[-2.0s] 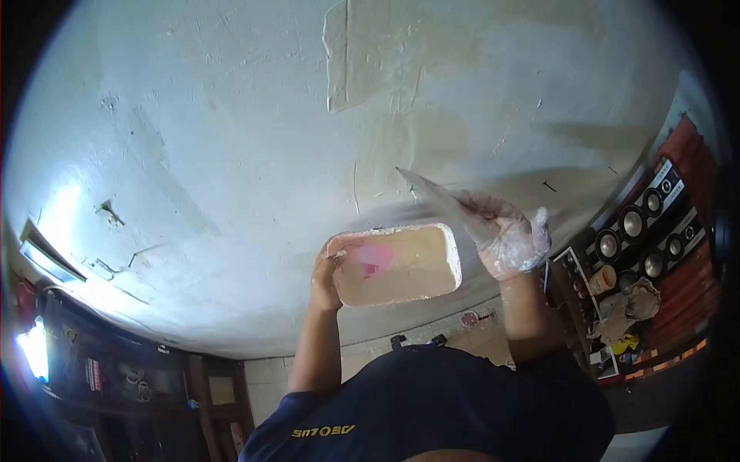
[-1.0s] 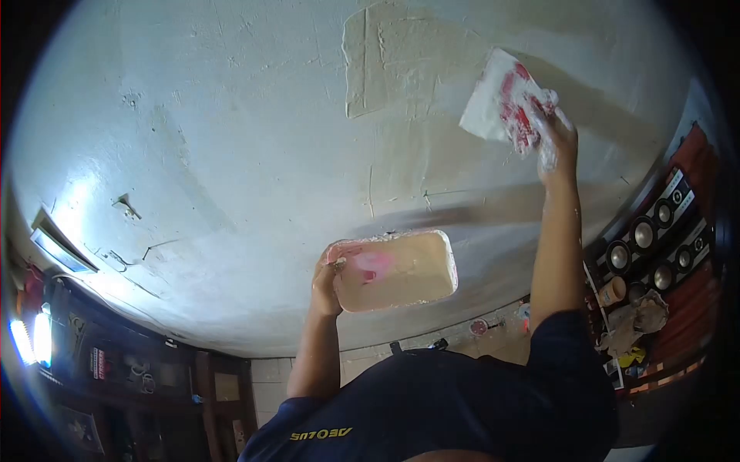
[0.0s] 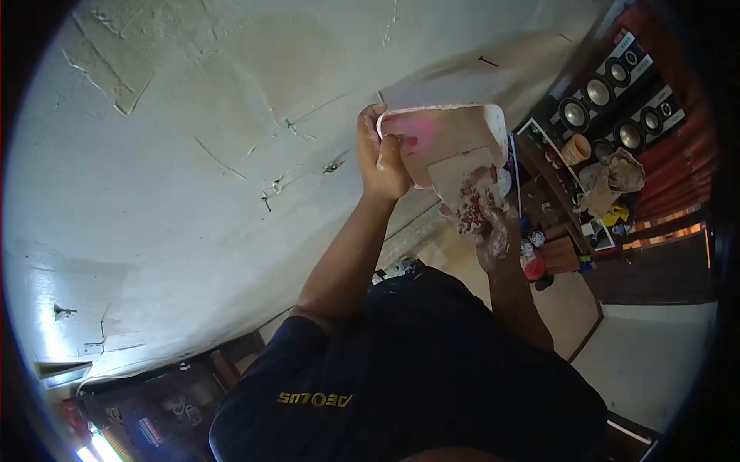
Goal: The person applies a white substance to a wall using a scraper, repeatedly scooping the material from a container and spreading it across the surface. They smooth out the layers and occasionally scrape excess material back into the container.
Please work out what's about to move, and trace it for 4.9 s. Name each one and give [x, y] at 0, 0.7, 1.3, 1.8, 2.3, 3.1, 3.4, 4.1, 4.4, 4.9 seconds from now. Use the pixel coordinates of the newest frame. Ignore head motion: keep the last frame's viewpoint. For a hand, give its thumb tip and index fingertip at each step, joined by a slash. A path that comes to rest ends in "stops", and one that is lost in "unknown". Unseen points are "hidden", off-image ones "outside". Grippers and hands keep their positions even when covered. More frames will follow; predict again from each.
pink plastic putty tray: [439, 139] [465, 129] [466, 159] [426, 202] [406, 208] [389, 189] [369, 172] [354, 143] [357, 155] [362, 184]
red plastic scraper: [467, 187] [490, 171] [471, 190] [479, 217] [441, 233] [437, 211] [432, 164] hidden outside outside
left hand: [392, 133]/[396, 112] [425, 115]/[428, 108] [430, 149]/[427, 142] [392, 193]/[391, 175] [385, 207]/[380, 186] [364, 191]/[365, 176] [322, 174]/[340, 152] [253, 176]/[285, 135] [260, 190]/[288, 150] [281, 214]/[306, 179]
right hand: [487, 202]/[483, 191] [494, 210]/[493, 202] [482, 220]/[481, 212] [495, 197]/[499, 193] [448, 216]/[458, 210] [472, 207]/[457, 180] [482, 172]/[467, 150] unknown

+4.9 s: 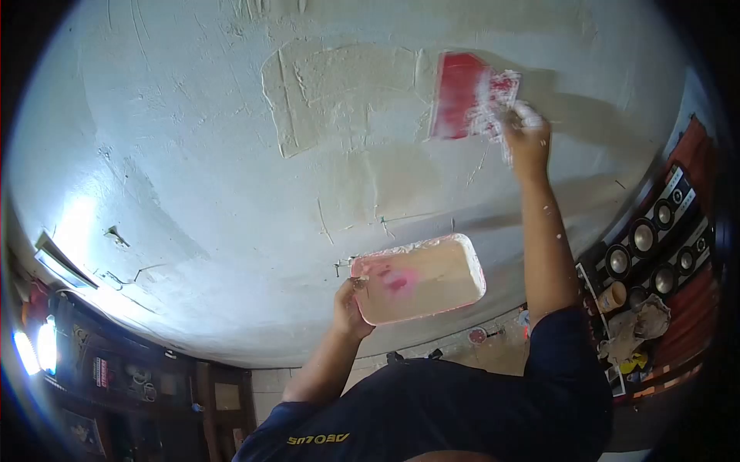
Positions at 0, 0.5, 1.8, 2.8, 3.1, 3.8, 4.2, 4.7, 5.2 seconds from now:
pink plastic putty tray: [419, 280] [417, 284] [399, 310] [383, 314] [381, 316] [381, 323] [392, 322] [395, 317] [401, 313]
red plastic scraper: [472, 98] [448, 95] [474, 85] [397, 88] [484, 94] [512, 116] [312, 151] [501, 208] [416, 321]
left hand: [358, 278]/[383, 262] [360, 285]/[381, 266] [347, 304]/[366, 289] [334, 311]/[352, 293] [331, 311]/[351, 297] [330, 315]/[350, 300] [346, 310]/[368, 297] [343, 304]/[366, 294] [363, 296]/[385, 291]
right hand: [500, 114]/[504, 110] [478, 107]/[487, 105] [495, 105]/[498, 99] [426, 110]/[434, 93] [501, 109]/[500, 101] [523, 133]/[525, 122] [361, 159]/[371, 157] [518, 228]/[522, 214] [431, 321]/[427, 311]

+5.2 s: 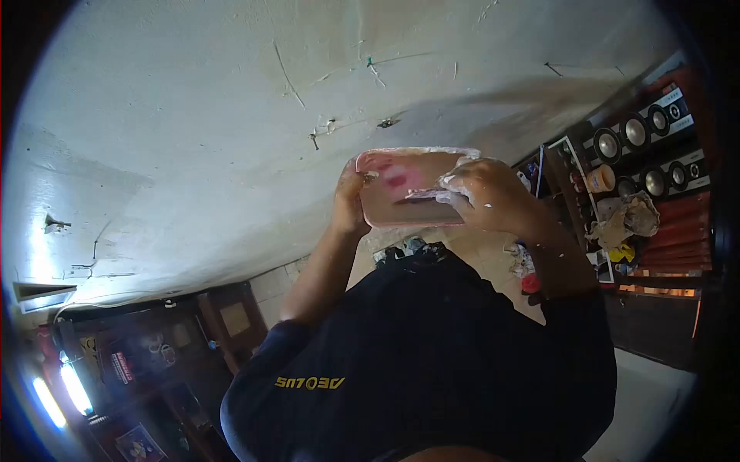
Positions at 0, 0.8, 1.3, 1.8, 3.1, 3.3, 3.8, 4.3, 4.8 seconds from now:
pink plastic putty tray: [414, 185] [416, 168] [414, 152] [400, 144] [404, 190] [396, 191] [403, 192] [409, 193] [412, 196]
red plastic scraper: [437, 194] [469, 147] [480, 135] [421, 27] outside outside outside outside outside
left hand: [359, 168]/[385, 157] [358, 150]/[384, 140] [347, 146]/[376, 130] [322, 159]/[342, 127] [336, 196]/[359, 166] [331, 200]/[352, 169] unknown
right hand: [458, 192]/[450, 179] [503, 147]/[497, 128] [530, 153]/[526, 140] [476, 56]/[475, 39] outside [541, 10]/[536, 4] outside outside outside

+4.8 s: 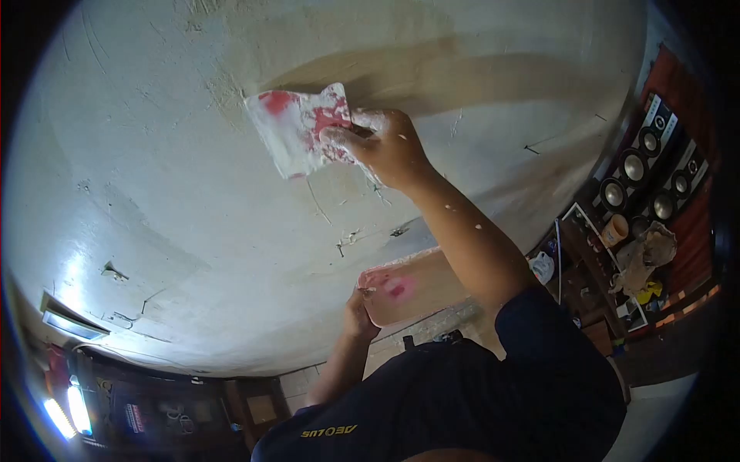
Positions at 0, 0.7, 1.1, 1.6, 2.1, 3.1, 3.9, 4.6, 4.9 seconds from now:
pink plastic putty tray: [416, 286] [406, 290] [399, 291] [396, 295] [395, 288] [408, 258] [420, 240] [403, 231] [412, 229]
red plastic scraper: [299, 129] [316, 163] [446, 140] [469, 143] [424, 251] [429, 234] [455, 218] [452, 189] [449, 174]
left hand: [368, 291]/[385, 270] [362, 293]/[377, 273] [354, 298]/[367, 277] [351, 303]/[363, 281] [343, 282]/[361, 268] [356, 253]/[374, 241] [367, 239]/[382, 224] [352, 243]/[371, 218] [350, 245]/[367, 220]
right hand: [350, 127]/[355, 120] [358, 170]/[363, 159] [460, 168]/[462, 158] [483, 159]/[484, 155] [455, 245]/[455, 239] [448, 236]/[445, 230] [491, 214]/[480, 207] [497, 177]/[481, 162] [502, 165]/[488, 156]

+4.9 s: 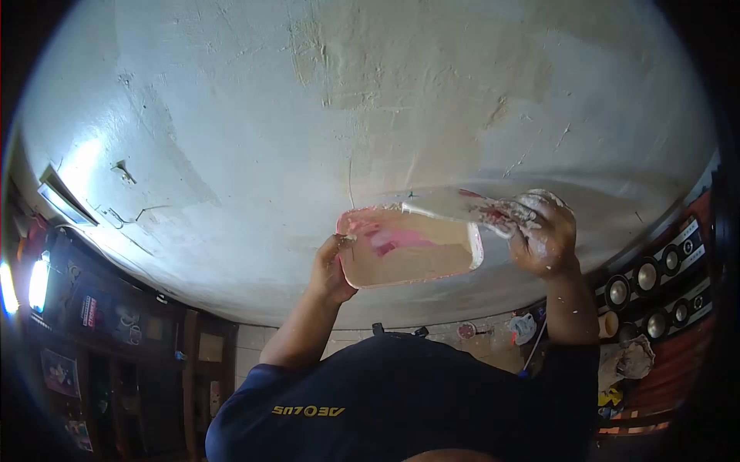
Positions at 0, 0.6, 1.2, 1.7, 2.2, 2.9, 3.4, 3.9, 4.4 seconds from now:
pink plastic putty tray: [410, 246] [391, 263] [383, 284] [390, 289] [393, 290] [392, 293] [394, 295] [392, 298] [390, 299]
red plastic scraper: [465, 209] [471, 144] [528, 153] [530, 149] [493, 124] [556, 158] [563, 165] [551, 138] [356, 113]
left hand: [345, 236]/[372, 220] [330, 263]/[353, 241] [327, 280]/[351, 259] [335, 285]/[358, 266] [332, 281]/[358, 265] [337, 284]/[361, 268] stops
right hand: [519, 222]/[510, 208] [489, 168]/[492, 169] [533, 176]/[533, 172] [540, 172]/[540, 164] [515, 151]/[516, 148] [562, 183]/[561, 174] [570, 190]/[572, 181] [560, 165]/[561, 158] [390, 134]/[403, 138]

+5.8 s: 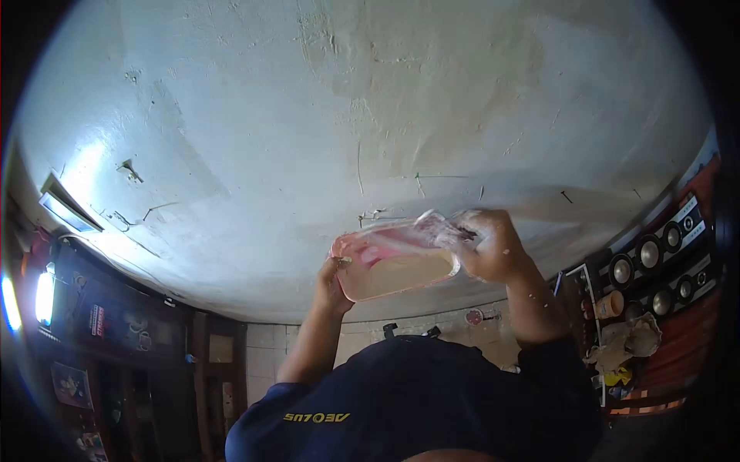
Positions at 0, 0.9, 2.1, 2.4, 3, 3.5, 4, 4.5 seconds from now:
pink plastic putty tray: [393, 263] [400, 229] [441, 201] [441, 199] [435, 219] [433, 232] [427, 232] [424, 230]
red plastic scraper: [407, 237] [440, 205] [517, 154] [508, 73] [574, 77] [539, 58] [381, 14] [440, 32]
left hand: [342, 257]/[362, 234] [339, 210]/[367, 195] [374, 190]/[400, 171] [374, 197]/[397, 175] [374, 215]/[396, 195] [374, 228]/[391, 206] stops
right hand: [449, 240]/[448, 228] [491, 210]/[474, 191] [547, 158]/[553, 151] [535, 93]/[535, 85] [596, 96]/[597, 86] [562, 74]/[560, 64] [413, 19]/[421, 15] [478, 52]/[476, 41]

